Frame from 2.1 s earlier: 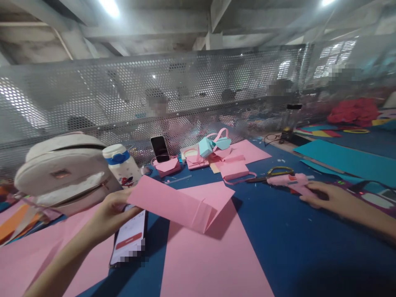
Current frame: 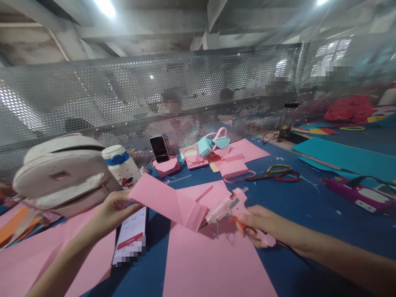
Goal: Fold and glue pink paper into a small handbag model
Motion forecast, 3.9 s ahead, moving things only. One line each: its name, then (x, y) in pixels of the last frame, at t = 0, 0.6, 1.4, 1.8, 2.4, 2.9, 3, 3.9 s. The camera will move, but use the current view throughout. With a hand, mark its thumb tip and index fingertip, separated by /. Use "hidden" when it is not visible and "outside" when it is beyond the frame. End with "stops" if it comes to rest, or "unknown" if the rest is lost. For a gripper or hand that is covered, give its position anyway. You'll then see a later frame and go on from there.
pink hot glue gun: (231, 208) (233, 207) (239, 202) (242, 199) (243, 197) (233, 206) stops
right hand: (234, 213)/(242, 236) (237, 212)/(250, 232) (242, 207)/(259, 226) (245, 205)/(262, 223) (246, 203)/(262, 222) (238, 214)/(257, 230) (237, 216)/(254, 230) (237, 213)/(254, 227)

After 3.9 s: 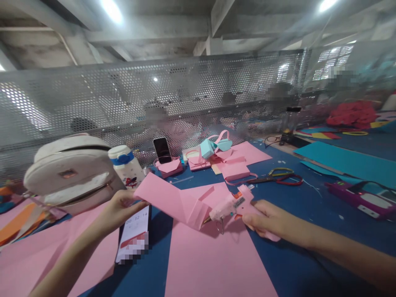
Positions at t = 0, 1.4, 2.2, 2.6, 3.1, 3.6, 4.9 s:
pink hot glue gun: (236, 205) (247, 201) (238, 212) (239, 208) (237, 213) (239, 206) (246, 200)
right hand: (239, 214)/(256, 228) (250, 211)/(255, 214) (240, 226)/(235, 228) (242, 223)/(237, 224) (240, 228)/(236, 239) (241, 219)/(237, 221) (246, 211)/(256, 220)

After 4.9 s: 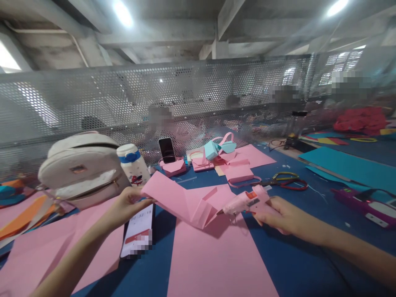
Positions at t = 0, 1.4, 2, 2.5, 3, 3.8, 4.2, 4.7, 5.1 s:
pink hot glue gun: (251, 201) (252, 203) (250, 205) (256, 206) (269, 189) (291, 190) (294, 191) stops
left hand: (159, 200)/(162, 201) (157, 200)/(160, 201) (156, 200)/(159, 202) (158, 200)/(159, 203) (158, 200)/(160, 202) (158, 201)/(160, 204) (159, 201)/(161, 203) (159, 200)/(162, 190) (174, 189)/(176, 163)
right hand: (251, 212)/(260, 222) (255, 213)/(251, 213) (253, 215)/(255, 219) (259, 217)/(265, 225) (268, 199)/(270, 209) (291, 195)/(298, 205) (296, 196)/(290, 190) (222, 210)/(224, 212) (223, 217)/(224, 218)

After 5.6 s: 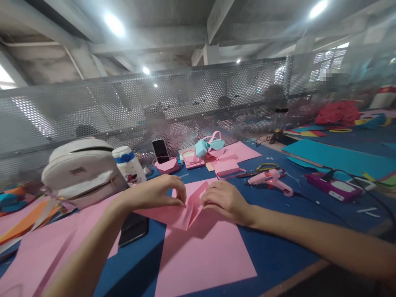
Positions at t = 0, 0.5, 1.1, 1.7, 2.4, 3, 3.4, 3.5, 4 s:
folded pink paper handbag piece: (183, 210) (185, 219) (187, 221) stops
left hand: (186, 203)/(183, 206) (193, 213)/(195, 214) (196, 213)/(199, 218) (199, 211)/(202, 218) stops
right hand: (203, 204)/(203, 206) (206, 209)/(205, 211) (206, 217)/(206, 216) (206, 216)/(208, 216) stops

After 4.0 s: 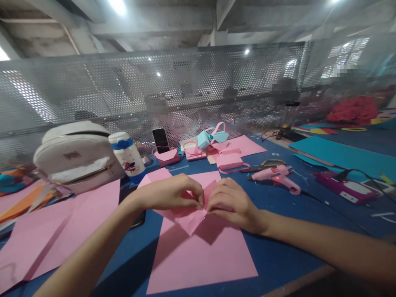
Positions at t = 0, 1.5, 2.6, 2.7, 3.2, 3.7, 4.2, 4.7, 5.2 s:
folded pink paper handbag piece: (187, 216) (192, 188) stops
left hand: (197, 205)/(203, 212) (189, 208)/(194, 204) (188, 206)/(194, 207) (188, 206)/(194, 207) (190, 205)/(194, 206) (184, 205)/(197, 207) (195, 210)/(197, 209) (194, 208)/(208, 216) (201, 214)/(201, 219)
right hand: (209, 210)/(208, 212) (210, 198)/(211, 200) stops

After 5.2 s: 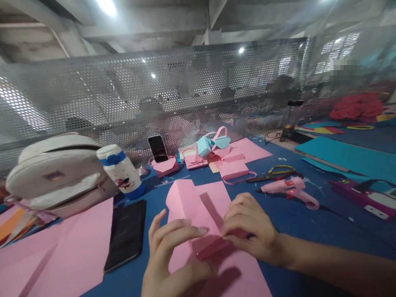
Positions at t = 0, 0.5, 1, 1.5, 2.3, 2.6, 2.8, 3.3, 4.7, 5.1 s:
folded pink paper handbag piece: (199, 216) (199, 217) (199, 216) (201, 221) (199, 218) (199, 218) (199, 218) (199, 219) (199, 220) (199, 227)
left hand: (213, 259)/(214, 268) (200, 247)/(214, 259) (197, 248)/(208, 266) (191, 242)/(215, 254) (198, 248)/(207, 263) (200, 246)/(207, 250) (201, 244)/(206, 245) (196, 239)/(203, 243) (193, 238)/(202, 243) (191, 239)/(203, 243)

